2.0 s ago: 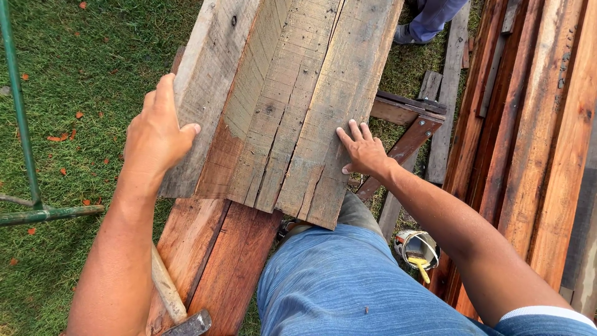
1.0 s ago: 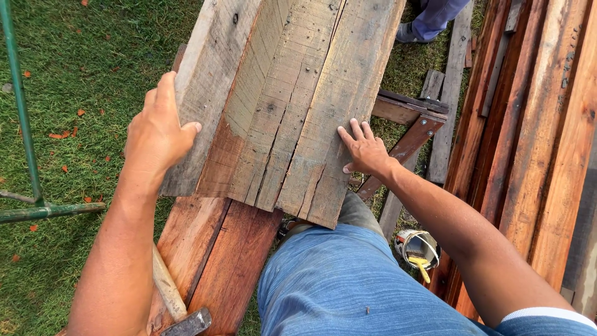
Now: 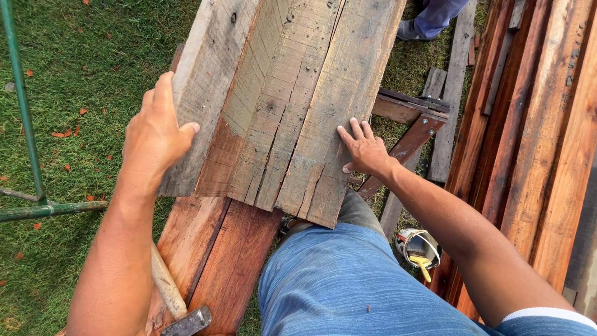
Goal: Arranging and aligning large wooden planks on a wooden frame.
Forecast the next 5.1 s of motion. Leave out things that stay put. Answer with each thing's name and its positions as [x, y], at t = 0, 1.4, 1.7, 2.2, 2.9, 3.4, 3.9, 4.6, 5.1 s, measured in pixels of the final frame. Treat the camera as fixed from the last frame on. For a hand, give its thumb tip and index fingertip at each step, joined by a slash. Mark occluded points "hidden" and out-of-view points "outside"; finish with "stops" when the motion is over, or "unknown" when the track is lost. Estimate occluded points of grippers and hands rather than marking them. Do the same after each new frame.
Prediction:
left hand: [194, 128]/[167, 75] [197, 129]/[171, 75] [197, 129]/[171, 74] [199, 129]/[171, 75] [199, 131]/[175, 78] [264, 96]/[213, 43] unknown

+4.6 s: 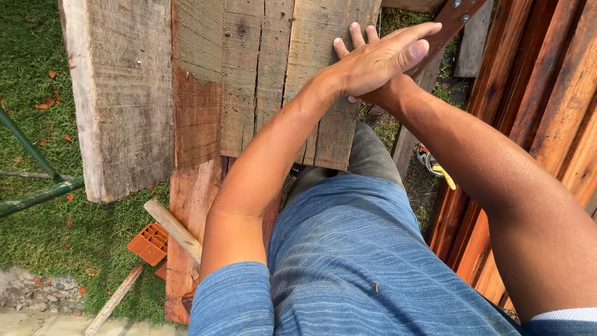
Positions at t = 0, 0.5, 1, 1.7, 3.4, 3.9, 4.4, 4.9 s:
left hand: [419, 58]/[404, 24] [416, 6]/outside unknown
right hand: [349, 77]/[386, 36] [386, 98]/[366, 71] [343, 101]/[329, 37] [343, 101]/[328, 39] [333, 94]/[317, 41] [344, 96]/[329, 39] [351, 88]/[331, 40] [344, 100]/[333, 40]

